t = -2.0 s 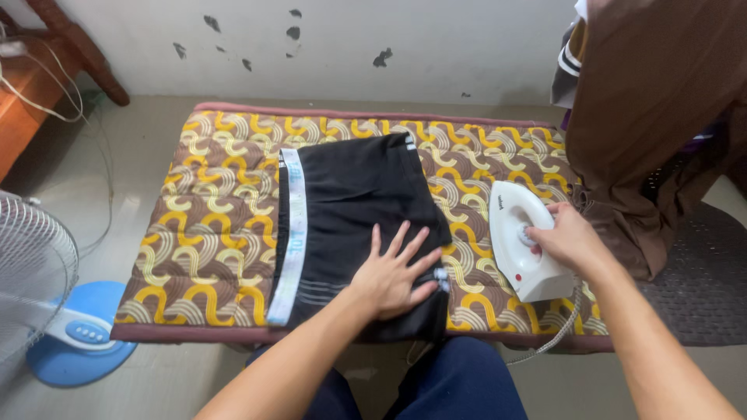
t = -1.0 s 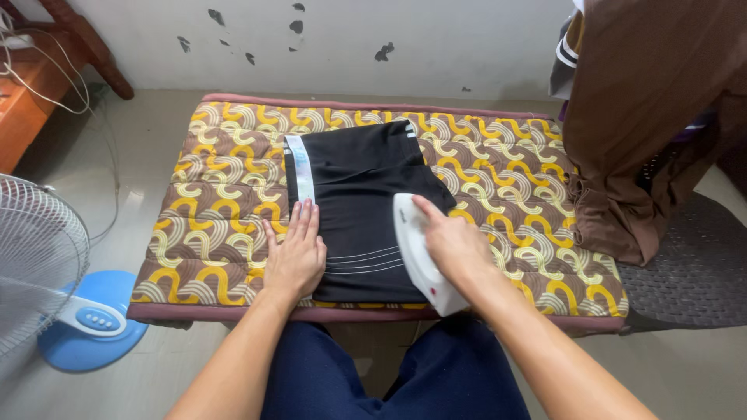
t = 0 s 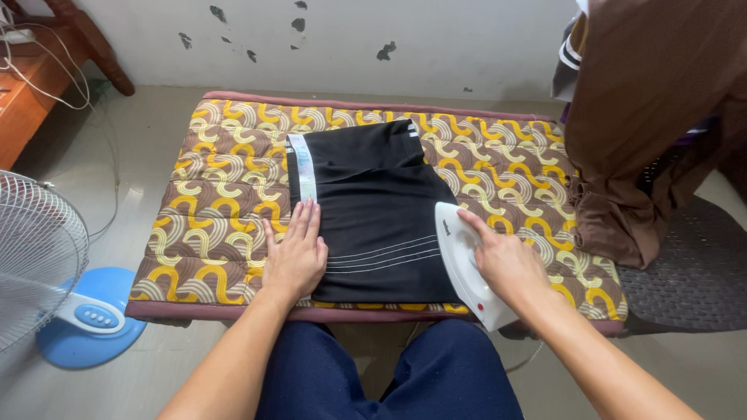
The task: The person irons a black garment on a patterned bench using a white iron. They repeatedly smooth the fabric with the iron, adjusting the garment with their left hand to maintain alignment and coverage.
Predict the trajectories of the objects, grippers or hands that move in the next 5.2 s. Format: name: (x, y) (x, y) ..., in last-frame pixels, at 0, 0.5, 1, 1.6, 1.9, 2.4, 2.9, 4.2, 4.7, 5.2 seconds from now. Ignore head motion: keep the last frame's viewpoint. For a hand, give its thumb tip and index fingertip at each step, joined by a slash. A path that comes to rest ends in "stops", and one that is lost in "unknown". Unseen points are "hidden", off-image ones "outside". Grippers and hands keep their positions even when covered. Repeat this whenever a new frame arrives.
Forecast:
white clothes iron: (472, 266) (362, 265) (457, 274) (453, 216) (461, 227) (498, 286) (526, 262) (500, 254) (491, 207) (520, 265)
black shorts with pale waistband: (371, 215) (374, 217) (371, 214) (371, 213) (374, 214) (378, 211) (395, 220) (408, 228) (404, 228) (411, 236)
left hand: (320, 240)/(313, 204) (311, 233)/(305, 203) (314, 238)/(316, 204) (316, 239)/(317, 204) (315, 238)/(316, 203) (319, 234)/(318, 200) (476, 267)/(472, 228) (352, 225)/(355, 193) (353, 225)/(355, 193) (359, 243)/(352, 208)
right hand: (482, 250)/(465, 207) (347, 235)/(338, 201) (448, 242)/(442, 213) (442, 185)/(442, 159) (445, 194)/(443, 168) (475, 243)/(465, 213) (513, 226)/(513, 191) (489, 220)/(491, 192) (480, 178)/(481, 155) (490, 225)/(482, 197)

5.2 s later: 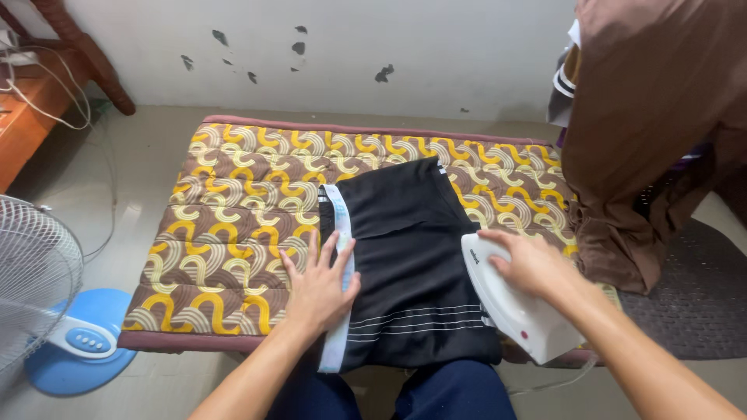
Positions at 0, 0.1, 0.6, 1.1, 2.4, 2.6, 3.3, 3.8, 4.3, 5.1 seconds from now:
white clothes iron: (516, 297) (494, 274) (372, 226) (422, 217) (424, 227) (401, 272) (477, 264) (477, 224) (476, 280) (427, 246)
left hand: (352, 273)/(345, 237) (349, 254)/(334, 227) (335, 218)/(324, 193) (336, 216)/(327, 191) (338, 214)/(328, 188) (340, 215)/(323, 186) (364, 247)/(351, 212) stops
right hand: (485, 256)/(476, 226) (477, 240)/(467, 211) (358, 199)/(348, 176) (408, 190)/(403, 166) (407, 198)/(399, 170) (386, 244)/(376, 214) (473, 233)/(475, 206) (469, 195)/(472, 172) (462, 244)/(458, 212) (416, 215)/(414, 190)

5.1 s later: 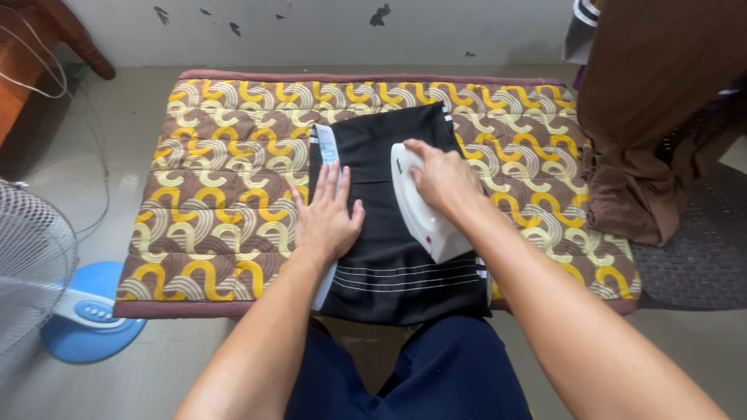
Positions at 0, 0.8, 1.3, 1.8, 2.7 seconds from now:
white clothes iron: (425, 202) (471, 186) (518, 160) (515, 190) (507, 258)
black shorts with pale waistband: (396, 217) (397, 212) (391, 206) (402, 191) (392, 198)
left hand: (358, 205)/(343, 167) (360, 201)/(343, 163) (357, 182)/(343, 149) (442, 191)/(441, 160) (341, 214)/(338, 179)
right hand: (412, 169)/(409, 142) (463, 152)/(467, 126) (508, 132)/(513, 97) (502, 155)/(501, 118) (497, 223)/(496, 190)

